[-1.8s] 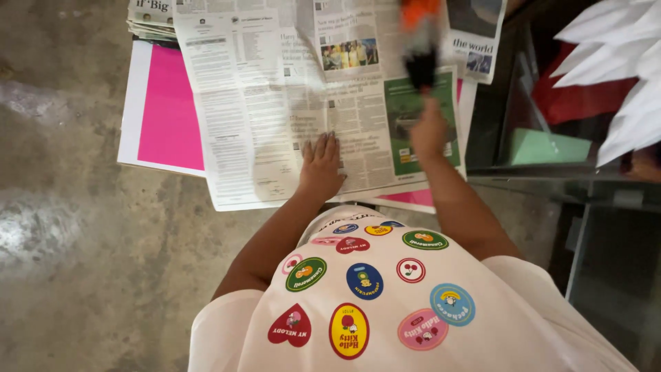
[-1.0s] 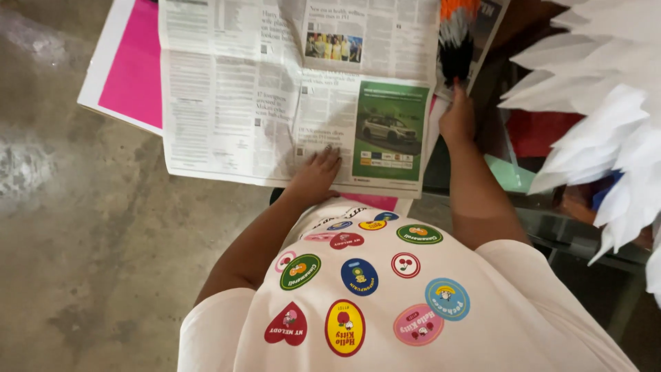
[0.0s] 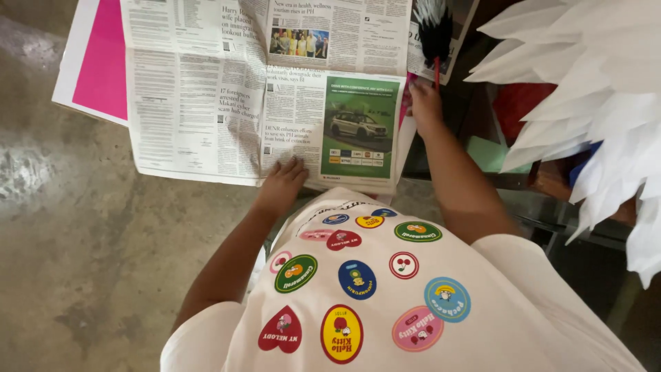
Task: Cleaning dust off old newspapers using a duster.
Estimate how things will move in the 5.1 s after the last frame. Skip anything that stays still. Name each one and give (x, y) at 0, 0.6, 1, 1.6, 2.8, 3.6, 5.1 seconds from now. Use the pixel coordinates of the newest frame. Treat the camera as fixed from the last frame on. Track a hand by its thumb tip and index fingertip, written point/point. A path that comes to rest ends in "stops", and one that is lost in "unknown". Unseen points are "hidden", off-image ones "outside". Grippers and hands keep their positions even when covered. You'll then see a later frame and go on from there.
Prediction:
open newspaper: (264, 70) (275, 67) (263, 67) (263, 79) (238, 89) (234, 91) (224, 95)
left hand: (303, 181)/(308, 172) (349, 103)/(342, 65) (357, 50)/(344, 17) (333, 43)/(315, 7) (297, 54)/(279, 20) (265, 57)/(254, 28) (239, 50)/(236, 52)
right hand: (412, 84)/(410, 87) (392, 39)/(387, 36) (360, 21)/(358, 25) (337, 21)/(329, 12) (303, 26)/(296, 25) (277, 30)/(267, 28) (264, 77)/(252, 48)

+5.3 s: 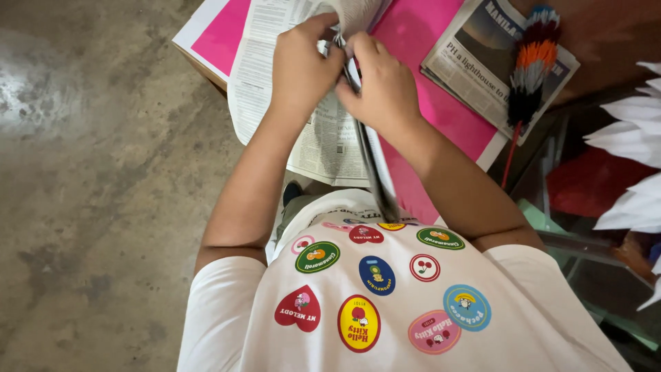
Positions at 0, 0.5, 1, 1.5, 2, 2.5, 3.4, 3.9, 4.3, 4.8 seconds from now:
open newspaper: (315, 83) (322, 83) (344, 76) (342, 77) (371, 78) (367, 68) (356, 66) (357, 65) (356, 70) (355, 78)
left hand: (331, 50)/(335, 16) (328, 45)/(341, 1) (386, 13)/outside (439, 63)/(444, 27) (463, 7)/(456, 4) outside outside outside outside outside
right hand: (347, 80)/(352, 52) (348, 69)/(348, 41) (398, 23)/(409, 16) (463, 46)/(466, 47) (492, 58)/(497, 61) (472, 37)/(490, 20) (469, 12)/outside (468, 15)/outside (463, 29)/(476, 2) (449, 100)/(457, 96)

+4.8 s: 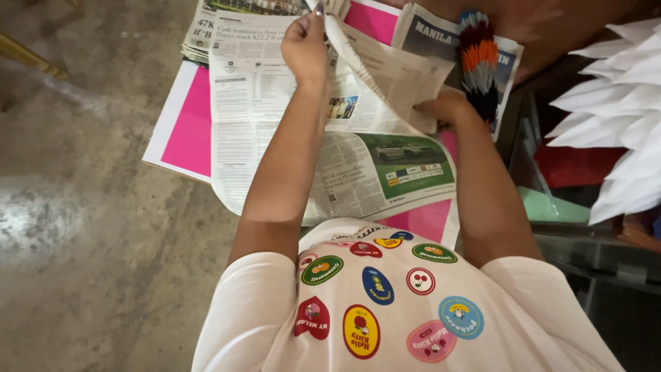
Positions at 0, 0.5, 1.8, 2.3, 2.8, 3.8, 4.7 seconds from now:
multicolored duster with red handle: (480, 88) (480, 88) (480, 88) (480, 88) (480, 88) (480, 88) (528, 103)
open newspaper: (328, 116) (337, 104) (330, 94) (360, 97) (374, 108) (365, 119) (354, 120)
left hand: (317, 19)/(321, 16) (254, 18)/(266, 14) (249, 97)/(252, 92) (240, 108)/(235, 108) (247, 109)/(248, 110) (243, 103)/(239, 106) (227, 99)/(224, 105)
right hand: (420, 111)/(427, 104) (419, 46)/(435, 55) (324, 40)/(316, 21) (495, 20)/outside (518, 59)/(518, 47) (499, 107)/(501, 104) (509, 163)/(514, 161)

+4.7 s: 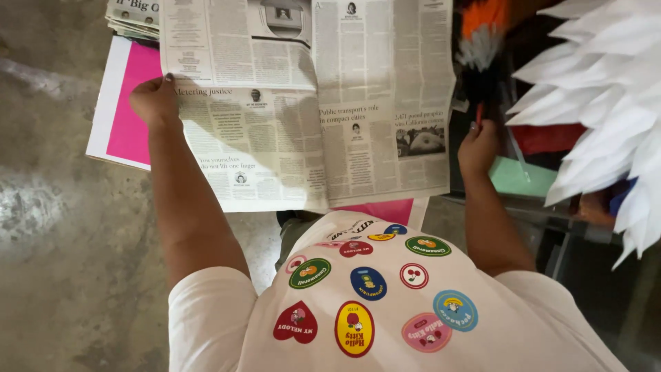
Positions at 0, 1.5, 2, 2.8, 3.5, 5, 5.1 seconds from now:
multicolored duster with red handle: (480, 60) (421, 130) (347, 37) (441, 19) (307, 139) (196, 66) (170, 52)
open newspaper: (316, 91) (307, 77) (319, 66) stops
left hand: (170, 76)/(168, 83) (202, 83)/(183, 80) (324, 179)/(332, 148) (334, 165)/(331, 139) (288, 196)/(287, 191) (193, 131)/(191, 114) (190, 120)/(183, 105)
right hand: (475, 126)/(480, 123) (409, 199)/(420, 180) (377, 111)/(371, 85) (433, 103)/(439, 76) (350, 157)/(335, 134) (348, 166)/(342, 149) (349, 165)/(343, 149)

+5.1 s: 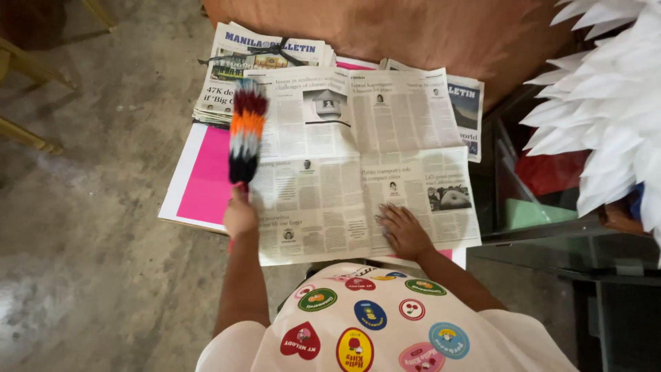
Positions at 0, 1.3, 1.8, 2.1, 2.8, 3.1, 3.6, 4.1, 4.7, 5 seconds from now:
multicolored duster with red handle: (244, 152) (225, 178) (231, 173) stops
left hand: (244, 201)/(239, 188) (229, 225)/(221, 222) (370, 246)/(377, 226) (368, 245)/(377, 223) (367, 243)/(378, 221) (368, 243)/(379, 222) (380, 189)/(381, 180) (301, 169)/(293, 167) (248, 198)/(242, 201) (299, 175)/(295, 163)
right hand: (384, 235)/(378, 220) (463, 223)/(484, 216) (477, 226)/(482, 223) (485, 216)/(489, 207) (485, 220)/(491, 222) (491, 216)/(492, 217) (448, 185)/(447, 185) (378, 189)/(373, 165) (357, 207)/(352, 183) (356, 209)/(354, 185)

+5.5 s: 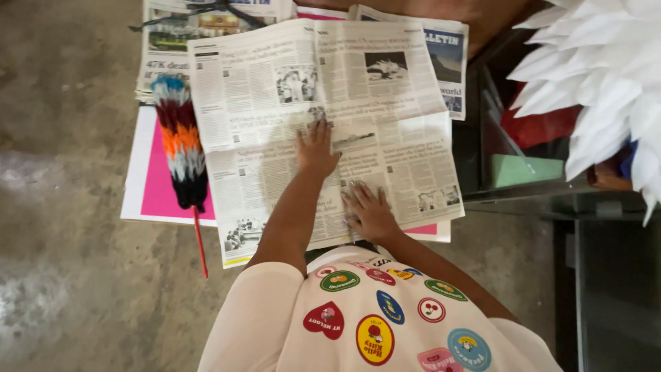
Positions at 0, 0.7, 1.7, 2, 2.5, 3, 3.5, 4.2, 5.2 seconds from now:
multicolored duster with red handle: (187, 173) (206, 176) (316, 220) (229, 203) (252, 172) (209, 121) (265, 101) (382, 120) (422, 116)
left hand: (340, 156)/(327, 127) (221, 239)/(218, 237) (291, 288)/(288, 280) (236, 273)/(229, 267) (228, 240)/(223, 234) (198, 193)/(189, 180) (232, 162)/(229, 156) (346, 222)/(344, 195) (351, 233)/(340, 199)
right hand: (348, 222)/(342, 195) (355, 223)/(351, 198) (363, 229)/(352, 206) (362, 232)/(351, 209) (357, 234)/(348, 213) (353, 234)/(343, 212) (351, 232)/(342, 210) (362, 182)/(361, 176) (432, 178)/(433, 157)

